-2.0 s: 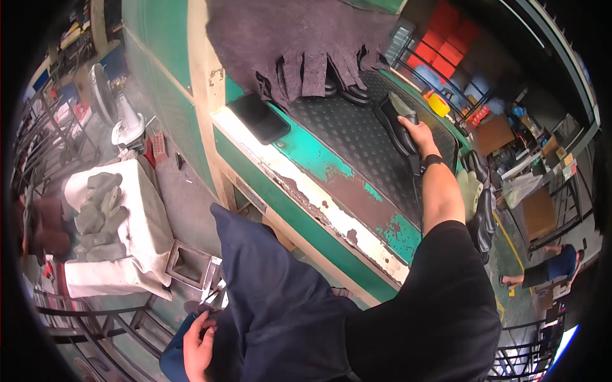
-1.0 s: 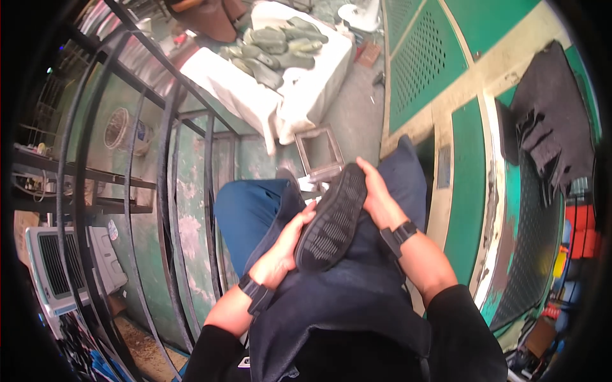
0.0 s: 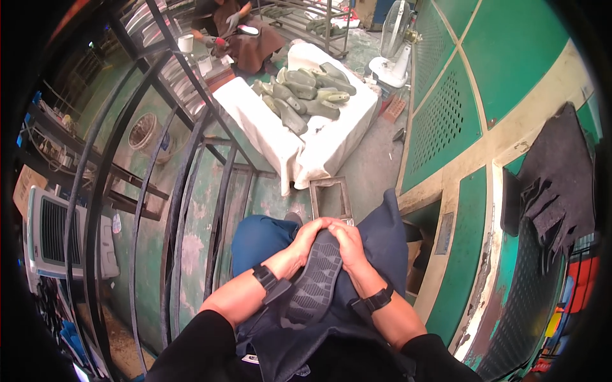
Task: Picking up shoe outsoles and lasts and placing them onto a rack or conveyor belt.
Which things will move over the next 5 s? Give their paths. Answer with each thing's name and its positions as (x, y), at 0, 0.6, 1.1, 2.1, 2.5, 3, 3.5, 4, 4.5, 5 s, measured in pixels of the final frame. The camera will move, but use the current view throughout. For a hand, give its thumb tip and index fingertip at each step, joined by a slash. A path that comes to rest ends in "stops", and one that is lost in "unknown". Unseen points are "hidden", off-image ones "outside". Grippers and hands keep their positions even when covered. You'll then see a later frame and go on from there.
black slip-on shoe: (316, 277) (314, 273) (324, 256) (222, 227) (232, 241) (238, 242) (254, 284) (221, 285) (207, 247) (202, 211)
gray-green shoe last: hidden hidden hidden (311, 251) (279, 145) (200, 221) stops
left hand: (327, 220)/(337, 222) (317, 217)/(334, 219) (301, 258)/(326, 256) (207, 257)/(220, 225) (218, 268)/(227, 239) (222, 270)/(230, 240) (231, 299)/(175, 244) (228, 314)/(212, 297) (217, 250)/(208, 243) (236, 253)/(234, 244)
right hand: (331, 229)/(321, 227) (340, 222)/(324, 223) (358, 203)/(339, 199) (331, 246)/(320, 249) (332, 157)/(320, 166) (285, 161)/(281, 164) (282, 238)/(265, 252) (222, 277)/(216, 262) (295, 248)/(285, 251) (299, 246)/(291, 246)

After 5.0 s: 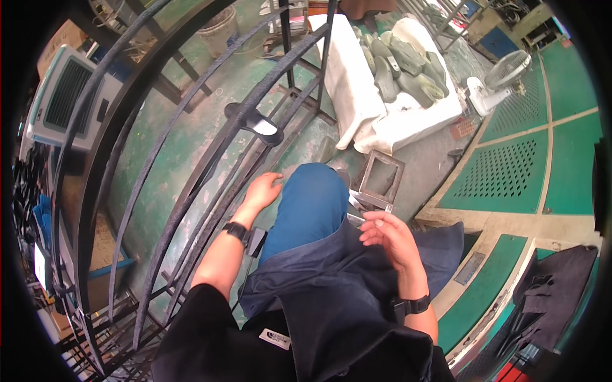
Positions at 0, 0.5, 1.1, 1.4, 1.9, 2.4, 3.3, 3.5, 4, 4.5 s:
gray-green shoe last: (325, 151) (325, 151) (325, 151) (325, 151) (322, 161) (325, 130) (422, 102) (418, 85) (412, 83) (413, 83)
green shoe last marked 9: (385, 80) (385, 80) (385, 80) (385, 80) (385, 80) (385, 80) (385, 80) (385, 80) (385, 80) (385, 61)
left hand: (280, 187)/(281, 176) (263, 110)/(260, 80) (258, 95)/(250, 89) (242, 95)/(238, 86) (243, 91)/(233, 82) (241, 100)/(238, 89) (245, 101)/(240, 94) (246, 97)/(244, 89) (251, 99)/(247, 93) (250, 101)/(248, 95)
right hand: (378, 221)/(367, 216) (399, 172)/(390, 171) (342, 163)/(340, 165) (323, 161)/(331, 164) (316, 161)/(330, 164) (325, 140)/(327, 134) (419, 93)/(432, 107) (411, 80)/(435, 88) (405, 85)/(401, 93) (377, 88)/(382, 76)

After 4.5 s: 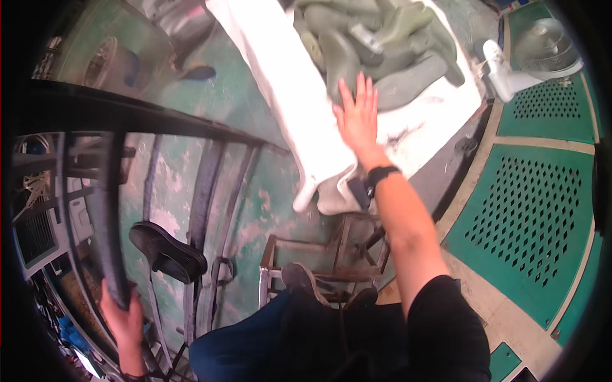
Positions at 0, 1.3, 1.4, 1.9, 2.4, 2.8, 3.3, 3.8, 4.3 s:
black slip-on shoe: hidden hidden hidden hidden outside (506, 368) outside hidden outside
light green shoe last: hidden hidden hidden hidden hidden (523, 363) outside hidden hidden
left hand: (130, 294)/(124, 282) (126, 287)/(119, 274) (129, 280)/(116, 264) (136, 243)/(107, 211) (172, 365)/(167, 344) outside outside outside outside
right hand: (337, 106)/(342, 81) (321, 144)/(319, 128) (327, 170)/(325, 156) (412, 362)/(413, 345) outside (514, 370)/(512, 364) outside unknown

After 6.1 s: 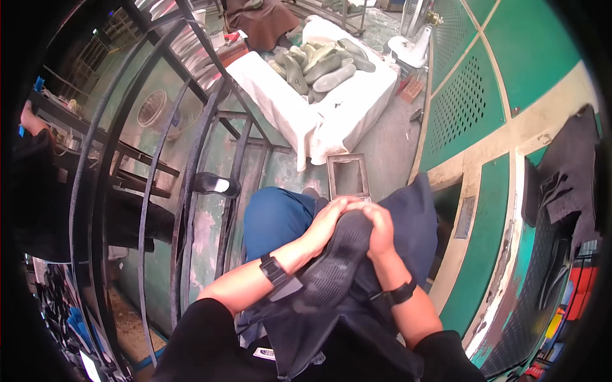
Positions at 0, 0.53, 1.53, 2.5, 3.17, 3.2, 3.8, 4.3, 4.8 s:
black slip-on shoe: (335, 261) (339, 248) (220, 204) (307, 158) (225, 129) stops
light green shoe last: hidden hidden (362, 170) (319, 98) stops
left hand: (345, 206)/(359, 208) (328, 261)/(345, 257) (208, 253)/(228, 217) (286, 154)/(282, 146) (280, 182)/(284, 167) (285, 192)/(289, 176) (267, 183)/(271, 172) (338, 231)/(346, 215) (422, 260)/(445, 231)
right hand: (367, 210)/(347, 210) (381, 190)/(366, 185) (375, 176)/(351, 182) (326, 180)/(321, 169) (337, 173)/(327, 173) (335, 167)/(325, 167) (572, 227)/(580, 222) (554, 274)/(569, 276) (554, 292)/(561, 296)

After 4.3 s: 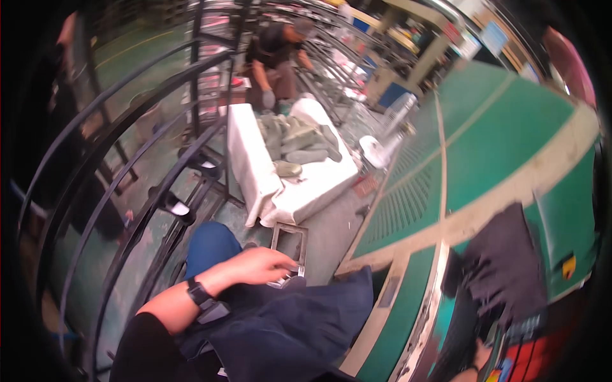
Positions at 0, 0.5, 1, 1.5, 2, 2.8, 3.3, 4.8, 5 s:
black slip-on shoe: hidden hidden (321, 308) (273, 301) (267, 304) (271, 296) (270, 295) (197, 260) (208, 262)
olive green shoe last: hidden hidden hidden hidden hidden hidden hidden (294, 207) (272, 134)
left hand: (286, 274)/(294, 265) (353, 306)/(373, 288) (312, 291)/(323, 289) (271, 271)/(273, 271) (300, 255)/(303, 263) (288, 252)/(296, 254) (265, 290)/(283, 301) (176, 276)/(193, 251) (179, 282)/(190, 244)
right hand: (479, 341)/(498, 340) (479, 350)/(490, 354) (379, 279)/(364, 277) (308, 263)/(300, 264) (304, 262)/(296, 260) (316, 252)/(298, 252) (318, 245)/(302, 245) (312, 202)/(290, 206) (309, 165)/(293, 167)

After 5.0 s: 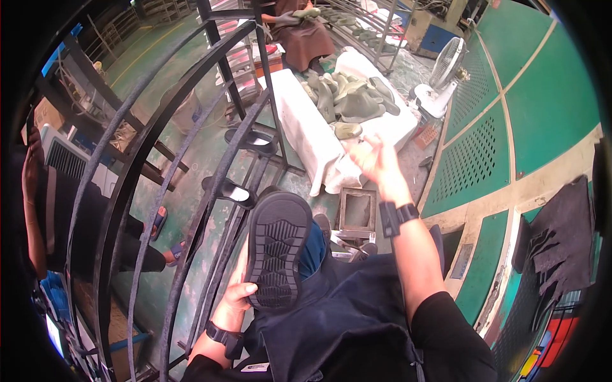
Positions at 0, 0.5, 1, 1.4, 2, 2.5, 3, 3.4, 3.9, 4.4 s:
black slip-on shoe: (278, 250) (318, 206) (259, 161) (242, 160) stops
left hand: (252, 290)/(257, 241) (309, 234)/(305, 192) (273, 167)/(267, 158) (289, 200)/(289, 187) (232, 135)/(237, 112) (184, 110)/(176, 71) (182, 108)/(169, 105) (187, 108)/(175, 105) stops
right hand: (374, 130)/(357, 133) (359, 184)/(330, 183) (374, 218)/(361, 216) (374, 207)/(363, 204) (450, 225)/(442, 220) (464, 257)/(464, 247) (452, 277)/(451, 261) stops

